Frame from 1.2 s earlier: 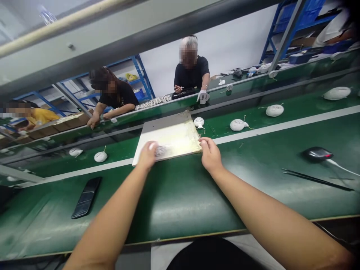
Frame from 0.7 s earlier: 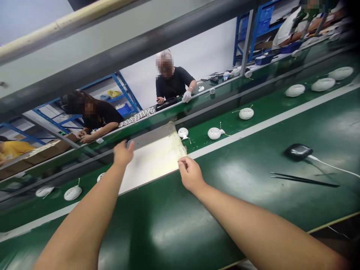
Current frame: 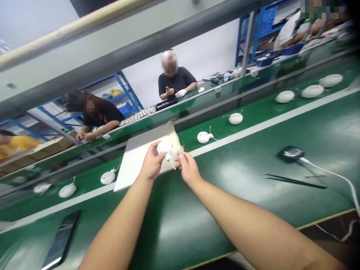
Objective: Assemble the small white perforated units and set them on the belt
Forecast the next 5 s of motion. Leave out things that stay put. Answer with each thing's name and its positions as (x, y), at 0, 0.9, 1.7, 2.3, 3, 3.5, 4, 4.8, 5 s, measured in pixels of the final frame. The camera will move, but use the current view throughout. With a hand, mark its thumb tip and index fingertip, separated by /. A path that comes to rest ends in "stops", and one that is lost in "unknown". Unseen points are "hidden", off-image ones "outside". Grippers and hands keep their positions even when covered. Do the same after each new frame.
small white perforated unit: (164, 148) (167, 200) (149, 192) (157, 200) (95, 181) stops
small white perforated unit: (204, 137) (204, 137) (204, 137) (204, 137) (204, 137) (181, 144) (134, 213) (151, 207) (142, 200)
left hand: (168, 150)/(163, 142) (163, 183)/(177, 185) (156, 183)/(167, 174) (179, 196)/(178, 180) (133, 148)/(129, 147) (184, 141)/(182, 144) (146, 180)/(160, 173) (165, 181)/(178, 186) (156, 178)/(167, 178)
right hand: (178, 156)/(175, 157) (174, 168)/(167, 169) (165, 185)/(164, 164) (166, 172)/(165, 173) (180, 157)/(176, 161) (180, 160)/(181, 149) (158, 190)/(158, 180) (173, 172)/(166, 172) (164, 176)/(163, 171)

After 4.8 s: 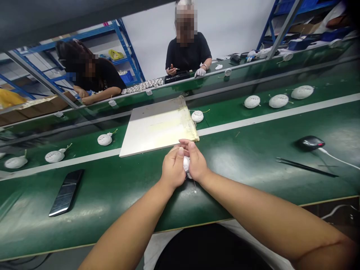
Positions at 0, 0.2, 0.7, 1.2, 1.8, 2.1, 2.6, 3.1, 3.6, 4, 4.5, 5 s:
small white perforated unit: (186, 164) (177, 155) (182, 159) (190, 166) (132, 130) (120, 133) (97, 139) stops
small white perforated unit: (197, 116) (197, 116) (197, 116) (197, 116) (197, 116) (197, 116) (202, 112) (176, 150) (188, 166) (178, 161) (181, 150) (181, 160)
left hand: (184, 149)/(193, 157) (174, 145)/(182, 148) (189, 164)/(186, 148) (197, 171)/(196, 155) (131, 126)/(134, 129) (124, 118)/(118, 119) (204, 117)/(204, 109) (167, 143)/(175, 138) (180, 151)/(193, 158) (172, 142)/(180, 148) (165, 143)/(173, 156) (185, 160)/(181, 161)
right hand: (191, 142)/(179, 143) (179, 146)/(176, 142) (196, 139)/(189, 129) (183, 143)/(177, 148) (196, 131)/(193, 132) (194, 131)/(189, 133) (199, 129)/(197, 127) (174, 157)/(172, 145) (190, 141)/(180, 142) (187, 143)/(177, 142) (177, 156)/(177, 140) (179, 149)/(173, 154)

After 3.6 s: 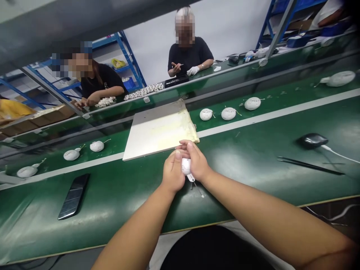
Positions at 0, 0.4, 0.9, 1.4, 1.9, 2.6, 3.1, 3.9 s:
small white perforated unit: (186, 167) (177, 162) (179, 152) (180, 161) (178, 163) (178, 162) (179, 164) (78, 146)
small white perforated unit: (228, 113) (228, 113) (228, 113) (228, 113) (228, 113) (228, 113) (228, 113) (201, 119)
left hand: (179, 152)/(193, 158) (171, 143)/(180, 149) (165, 145)/(174, 157) (185, 161)/(182, 162) (186, 161)/(183, 162) (188, 160)/(183, 165) (189, 160)/(185, 165) (120, 133)/(124, 138)
right hand: (189, 142)/(180, 144) (186, 144)/(177, 143) (177, 157)/(177, 142) (179, 150)/(173, 156) (179, 150)/(173, 158) (182, 147)/(176, 155) (181, 147)/(176, 152) (198, 124)/(203, 114)

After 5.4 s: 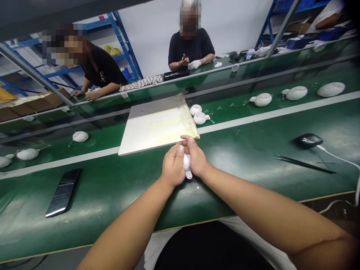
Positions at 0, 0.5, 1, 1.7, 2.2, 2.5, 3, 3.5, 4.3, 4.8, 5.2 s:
small white perforated unit: (186, 162) (170, 151) (188, 162) (144, 134) (92, 143) stops
small white perforated unit: (200, 118) (200, 118) (200, 118) (204, 121) (201, 115) (178, 146) (181, 162) (186, 165) (181, 150) (183, 157) (184, 159)
left hand: (183, 147)/(192, 155) (166, 142)/(177, 143) (198, 170)/(196, 151) (145, 129)/(144, 130) (117, 124)/(114, 123) (160, 139)/(173, 129) (176, 144)/(188, 148) (183, 148)/(192, 156) (180, 147)/(177, 157) (188, 156)/(184, 156) (188, 157)/(184, 159)
right hand: (191, 137)/(180, 138) (175, 162)/(174, 137) (190, 139)/(178, 141) (193, 127)/(194, 122) (198, 121)/(202, 114) (184, 136)/(172, 149) (189, 135)/(179, 137) (189, 141)/(179, 141) (179, 155)/(177, 139) (183, 143)/(175, 149) (183, 144)/(179, 150)

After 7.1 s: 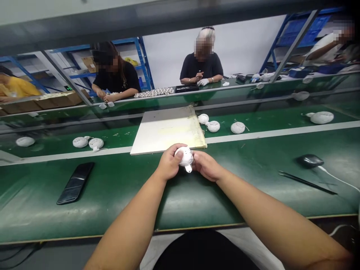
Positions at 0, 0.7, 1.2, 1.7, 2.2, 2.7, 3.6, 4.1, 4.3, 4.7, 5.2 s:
small white perforated unit: (184, 156) (205, 164) (194, 150) (202, 162) (202, 158) (136, 131) (125, 138) stops
small white perforated unit: (213, 126) (213, 126) (213, 126) (213, 126) (213, 126) (213, 126) (198, 142) (182, 153) (176, 152) (178, 152) (205, 167)
left hand: (181, 150)/(187, 147) (194, 153)/(202, 160) (176, 145)/(185, 143) (205, 174)/(204, 157) (200, 161)/(196, 150) (136, 123)/(127, 121) (192, 132)/(191, 139) (170, 142)/(178, 145) (165, 140)/(173, 144) (167, 141)/(180, 146) (198, 159)/(206, 165)
right hand: (191, 153)/(184, 155) (205, 146)/(191, 146) (186, 163)/(190, 140) (203, 147)/(192, 144) (202, 143)/(194, 142) (199, 142)/(195, 145) (194, 148)/(196, 137) (189, 158)/(184, 149) (183, 174)/(177, 154) (188, 176)/(181, 155) (207, 149)/(193, 146)

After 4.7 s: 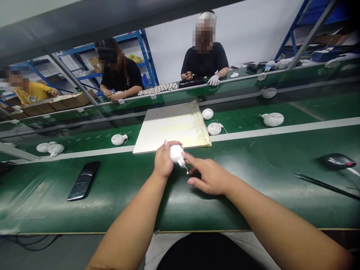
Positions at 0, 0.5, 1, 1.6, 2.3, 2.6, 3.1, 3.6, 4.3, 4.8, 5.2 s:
small white perforated unit: (177, 154) (206, 171) (196, 153) (208, 169) (144, 130) (102, 144) stops
small white perforated unit: (214, 128) (214, 128) (214, 128) (214, 128) (214, 128) (214, 128) (205, 129) (191, 157) (199, 168) (195, 152) (196, 160)
left hand: (167, 141)/(181, 145) (199, 160)/(209, 166) (179, 148)/(187, 142) (211, 178)/(210, 160) (132, 121)/(131, 128) (181, 119)/(177, 114) (202, 118)/(201, 134) (182, 144)/(193, 149) (197, 149)/(202, 158) (183, 144)/(185, 155) (197, 161)/(193, 164)
right hand: (189, 177)/(182, 155) (210, 149)/(195, 145) (188, 166)/(194, 138) (210, 147)/(195, 147) (206, 138)/(203, 137) (207, 138)/(203, 138) (205, 142)/(211, 124) (195, 153)/(191, 157) (206, 145)/(193, 145) (191, 161)/(190, 145) (195, 158)/(187, 145)

